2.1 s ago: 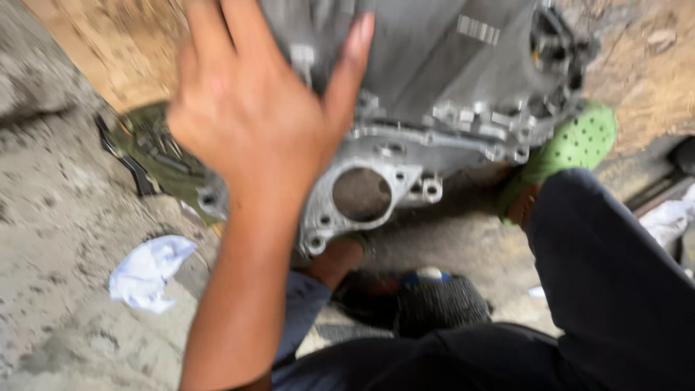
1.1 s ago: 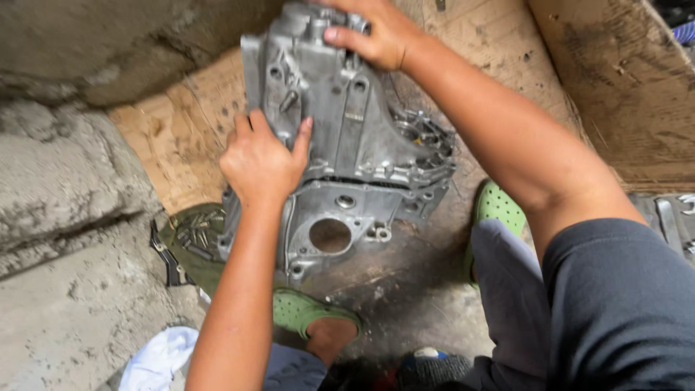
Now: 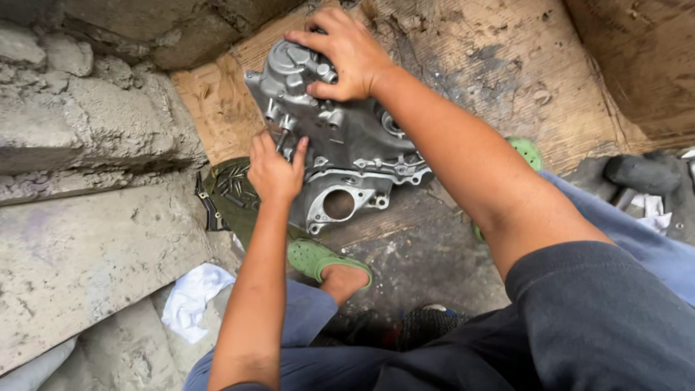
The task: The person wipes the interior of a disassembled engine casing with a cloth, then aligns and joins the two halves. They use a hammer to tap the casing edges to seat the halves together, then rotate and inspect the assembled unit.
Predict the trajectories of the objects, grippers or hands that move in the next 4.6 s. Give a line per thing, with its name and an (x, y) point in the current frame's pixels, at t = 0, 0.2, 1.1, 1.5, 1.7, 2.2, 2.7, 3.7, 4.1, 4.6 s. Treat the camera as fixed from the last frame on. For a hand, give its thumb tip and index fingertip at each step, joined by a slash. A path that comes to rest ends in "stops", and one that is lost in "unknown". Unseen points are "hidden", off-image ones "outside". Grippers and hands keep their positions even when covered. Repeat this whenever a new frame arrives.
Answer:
silver domed engine casing half: (331, 122) (338, 119) (369, 135) (365, 138) (364, 132) (357, 126) (365, 145) (373, 141) (306, 150) (246, 180)
left hand: (307, 140)/(267, 130) (318, 138)/(279, 128) (343, 153)/(301, 139) (317, 190)/(291, 167) (289, 158)/(274, 151) (275, 93)/(278, 99) (293, 126)/(282, 124) (303, 120)/(288, 118) (213, 137)/(223, 136) (138, 160)/(163, 159)
right hand: (316, 95)/(292, 35) (328, 94)/(305, 33) (351, 126)/(323, 61) (346, 148)/(318, 95) (340, 139)/(315, 84) (457, 94)/(464, 85) (426, 118)/(437, 92) (488, 82)/(470, 77) (433, 155)/(415, 150) (393, 169)/(377, 164)

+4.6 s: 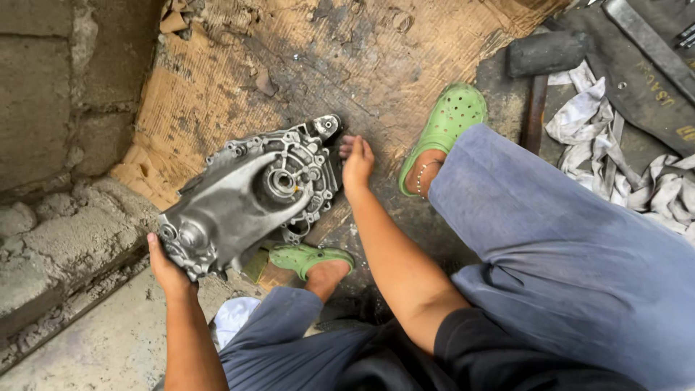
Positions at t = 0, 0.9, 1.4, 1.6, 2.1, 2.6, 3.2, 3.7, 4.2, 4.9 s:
silver domed engine casing half: (244, 204) (222, 209) (215, 214) (224, 208) (233, 207) (238, 200) (250, 192) (268, 182) (290, 167) (307, 158)
left hand: (150, 235)/(170, 222) (127, 256)/(129, 251) (158, 264)/(117, 262) (167, 258)/(124, 259) (178, 252)/(132, 258) (184, 246)/(135, 253) (202, 229)/(152, 236) (227, 216)/(174, 222) (262, 194)/(202, 207) (289, 189)/(227, 199)
right hand: (364, 129)/(347, 131) (292, 175)/(307, 169) (288, 183)/(301, 176) (297, 176)/(307, 172) (327, 166)/(336, 157) (331, 166)/(338, 150) (326, 152)/(342, 136) (353, 141)/(369, 123) (382, 115)/(395, 96) (393, 108)/(413, 88)

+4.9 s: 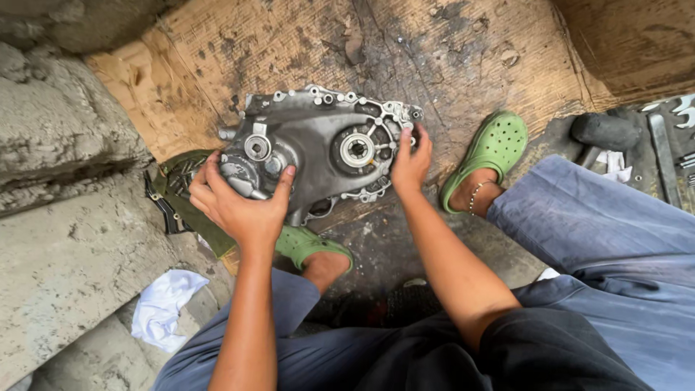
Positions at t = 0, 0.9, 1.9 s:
silver domed engine casing half: (309, 147) (250, 185) (294, 194)
left hand: (290, 169)/(217, 154) (138, 230)/(96, 214) (214, 256)/(159, 235)
right hand: (400, 134)/(419, 125) (326, 172)/(365, 153) (383, 189)/(416, 166)

